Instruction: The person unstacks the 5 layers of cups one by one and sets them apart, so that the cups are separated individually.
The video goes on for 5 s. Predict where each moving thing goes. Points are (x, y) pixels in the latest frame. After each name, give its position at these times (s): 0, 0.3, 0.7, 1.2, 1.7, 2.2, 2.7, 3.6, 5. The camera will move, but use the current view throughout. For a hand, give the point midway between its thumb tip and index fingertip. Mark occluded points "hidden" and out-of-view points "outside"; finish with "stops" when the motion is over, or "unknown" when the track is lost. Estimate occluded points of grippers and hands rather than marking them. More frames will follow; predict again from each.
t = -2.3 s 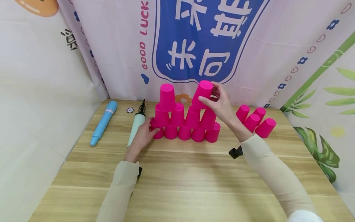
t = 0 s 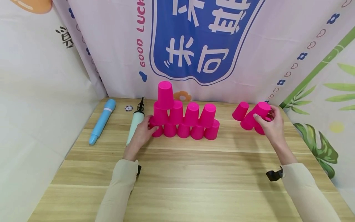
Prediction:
pink plastic cup: (258, 115) (260, 120) (263, 126) (261, 131) stops
pink plastic cup: (165, 95) (165, 95) (165, 95) (165, 95) (165, 95) (165, 95) (165, 95) (166, 94) (190, 92)
right hand: (256, 109) (257, 115) (260, 122) (259, 126) (257, 127) (259, 115) (207, 92) (162, 89) (187, 88)

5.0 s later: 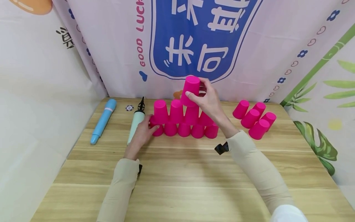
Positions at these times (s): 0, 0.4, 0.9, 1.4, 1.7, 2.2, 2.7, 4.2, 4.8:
pink plastic cup: (190, 91) (199, 91) (206, 91) (214, 92) (221, 93) (237, 98) (250, 104) (269, 136) (274, 134)
right hand: (186, 87) (194, 87) (202, 87) (211, 88) (218, 88) (234, 93) (247, 99) (268, 131) (273, 129)

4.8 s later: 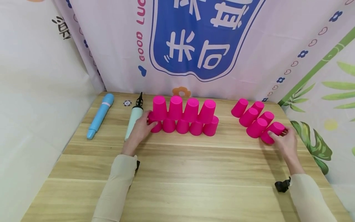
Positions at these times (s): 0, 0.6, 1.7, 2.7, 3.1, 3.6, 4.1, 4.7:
pink plastic cup: (207, 112) (207, 112) (207, 112) (215, 106) (234, 103) (241, 108) (238, 110) (235, 114)
right hand: (271, 129) (269, 127) (212, 102) (213, 100) (233, 97) (239, 102) (236, 105) (234, 107)

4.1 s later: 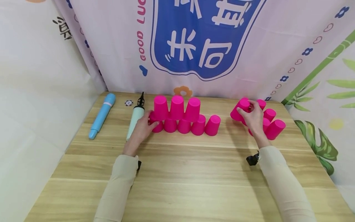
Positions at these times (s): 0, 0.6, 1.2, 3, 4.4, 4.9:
pink plastic cup: (192, 110) (192, 110) (192, 110) (193, 110) (210, 106) (218, 105)
right hand: (238, 104) (236, 107) (236, 108) (188, 105) (206, 100) (214, 100)

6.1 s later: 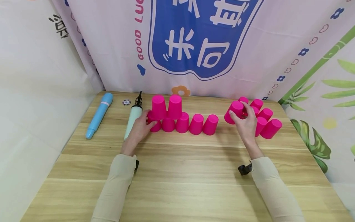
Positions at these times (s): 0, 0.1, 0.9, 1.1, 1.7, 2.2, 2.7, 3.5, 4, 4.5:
pink plastic cup: (234, 113) (235, 114) (239, 122) stops
right hand: (231, 107) (232, 108) (236, 116) (236, 117) (237, 119) (239, 118) (234, 105) (168, 99) (169, 101) (175, 101)

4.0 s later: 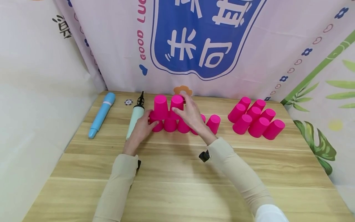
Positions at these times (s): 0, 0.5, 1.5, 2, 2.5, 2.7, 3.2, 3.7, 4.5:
pink plastic cup: (176, 107) (183, 107) (207, 109) (217, 110) (226, 114) (230, 117) (243, 122) (246, 125) (252, 132)
right hand: (171, 101) (177, 101) (201, 104) (212, 105) (222, 108) (226, 110) (239, 115) (246, 118) (249, 125)

